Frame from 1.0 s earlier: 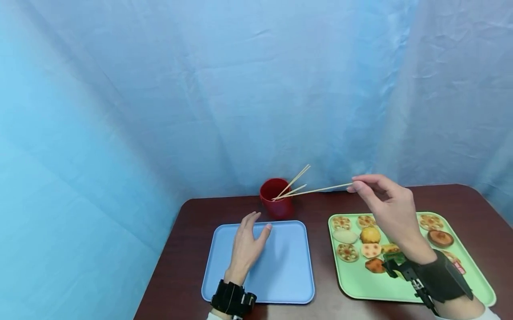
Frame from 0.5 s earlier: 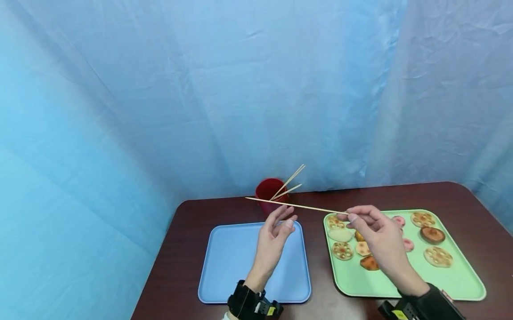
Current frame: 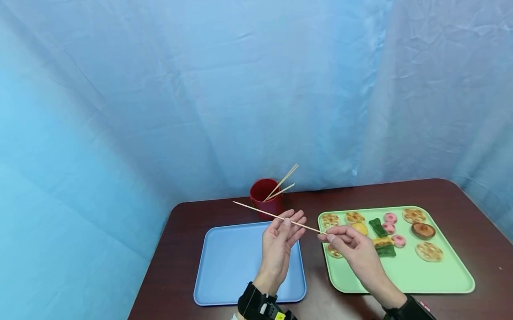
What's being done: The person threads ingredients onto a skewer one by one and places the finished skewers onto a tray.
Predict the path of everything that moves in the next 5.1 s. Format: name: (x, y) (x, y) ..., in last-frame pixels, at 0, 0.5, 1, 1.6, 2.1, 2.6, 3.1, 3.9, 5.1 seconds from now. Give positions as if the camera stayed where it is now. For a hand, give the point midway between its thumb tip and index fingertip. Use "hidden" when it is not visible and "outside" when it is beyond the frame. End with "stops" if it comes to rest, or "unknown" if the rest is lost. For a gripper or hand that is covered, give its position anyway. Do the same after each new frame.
bamboo skewer: (280, 218) (275, 224) (285, 246) (285, 248) (285, 247) (291, 251) (296, 252) (304, 252) (304, 247)
lotus root slice: (334, 252) (334, 252) (334, 252) (335, 247) (336, 248) (342, 228) (339, 217) (337, 216) (331, 221)
left hand: (293, 214) (287, 224) (291, 250) (289, 253) (288, 254) (293, 256) (297, 258) (301, 260) (301, 256)
right hand: (328, 232) (340, 232) (335, 246) (336, 249) (334, 248) (337, 226) (341, 212) (340, 209) (334, 214)

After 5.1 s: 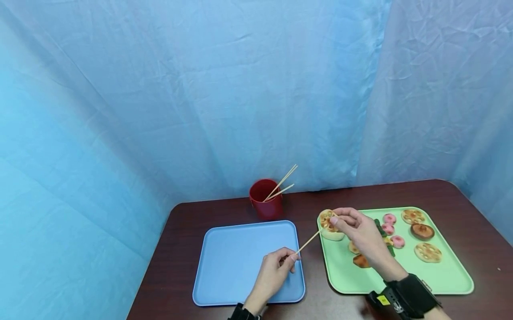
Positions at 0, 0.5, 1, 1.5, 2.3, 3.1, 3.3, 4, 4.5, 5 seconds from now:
bamboo skewer: (303, 247) (307, 246) (313, 243) (316, 241) (304, 237) (302, 239) (301, 239) (300, 241) (303, 245) (304, 247)
lotus root slice: (329, 221) (325, 228) (319, 234) (315, 241) (305, 235) (303, 238) (302, 238) (301, 241) (303, 244) (305, 246)
pale potato slice: (333, 235) (333, 235) (333, 235) (333, 235) (333, 235) (329, 233) (330, 231) (337, 214) (337, 210) (334, 209)
left hand: (300, 257) (306, 255) (311, 253) (312, 254) (301, 245) (299, 249) (298, 249) (297, 251) (299, 255) (300, 256)
right hand: (333, 215) (330, 221) (323, 229) (320, 233) (333, 230) (333, 234) (332, 232) (340, 213) (340, 207) (339, 207)

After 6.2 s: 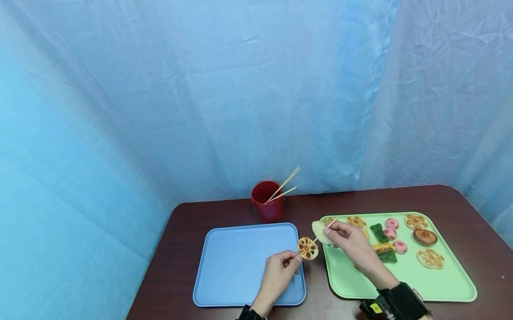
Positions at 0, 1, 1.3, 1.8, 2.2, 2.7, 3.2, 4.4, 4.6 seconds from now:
pale potato slice: (322, 233) (312, 234) (311, 234) (309, 233) (310, 234) (309, 233) (310, 233) (315, 237) (316, 237)
lotus root slice: (330, 222) (330, 222) (330, 222) (330, 222) (330, 223) (330, 224) (338, 220) (342, 209) (340, 210)
right hand: (325, 229) (336, 211) (332, 217) (329, 223) (332, 225) (326, 222) (334, 220) (344, 201) (342, 202)

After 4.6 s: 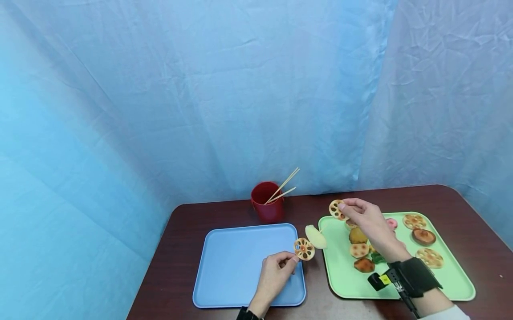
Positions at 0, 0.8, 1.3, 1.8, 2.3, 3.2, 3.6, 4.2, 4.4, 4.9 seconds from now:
bamboo skewer: (303, 250) (304, 249) (305, 249) (305, 251) (303, 250) (265, 251) (242, 252) (215, 269) (212, 268) (210, 269)
lotus root slice: (304, 249) (304, 248) (306, 248) (305, 250) (304, 249) (266, 249) (242, 251) (216, 262) (213, 262) (211, 264)
pale potato slice: (316, 236) (316, 235) (317, 236) (317, 237) (315, 237) (277, 238) (249, 236) (220, 248) (216, 247) (214, 250)
lotus root slice: (339, 210) (334, 217) (327, 223) (328, 224) (326, 226) (287, 227) (255, 222) (223, 235) (219, 234) (215, 236)
left hand: (300, 259) (301, 258) (301, 258) (301, 260) (299, 259) (261, 257) (240, 261) (217, 275) (214, 274) (211, 278)
right hand: (341, 202) (336, 209) (331, 215) (331, 216) (329, 219) (344, 214) (344, 215) (339, 217) stops

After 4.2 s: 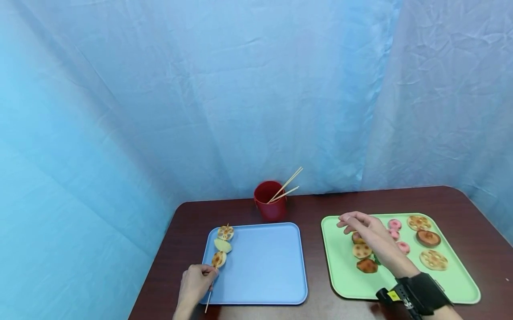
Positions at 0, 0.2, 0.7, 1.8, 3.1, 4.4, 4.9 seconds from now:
bamboo skewer: hidden hidden hidden hidden (286, 184) (313, 210) (329, 229)
left hand: (219, 272) (217, 271) (214, 275) (281, 202) (284, 188) (314, 221) (334, 250)
right hand: (342, 216) (342, 217) (343, 217) (350, 225) (352, 226) (326, 216) (329, 214)

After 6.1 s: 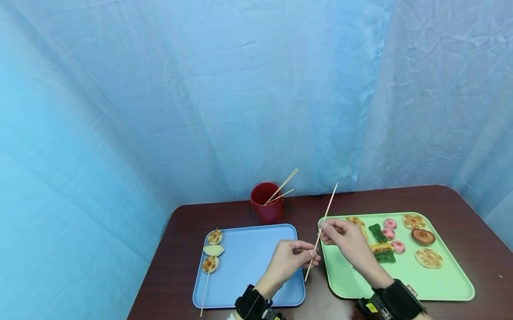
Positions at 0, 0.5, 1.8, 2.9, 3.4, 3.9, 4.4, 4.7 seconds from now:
bamboo skewer: (321, 232) (305, 235) (289, 240) (290, 241) (290, 241) (292, 244) (299, 251) (303, 250)
orange-brown meat piece: (361, 266) (361, 266) (361, 266) (362, 269) (363, 251) (356, 232) (352, 224) (349, 222)
left hand: (317, 251) (301, 252) (284, 251) (284, 252) (285, 254) (287, 256) (291, 261) (291, 263)
right hand: (322, 225) (343, 228) (360, 268) (362, 270) (353, 251) (354, 222) (353, 214) (351, 213)

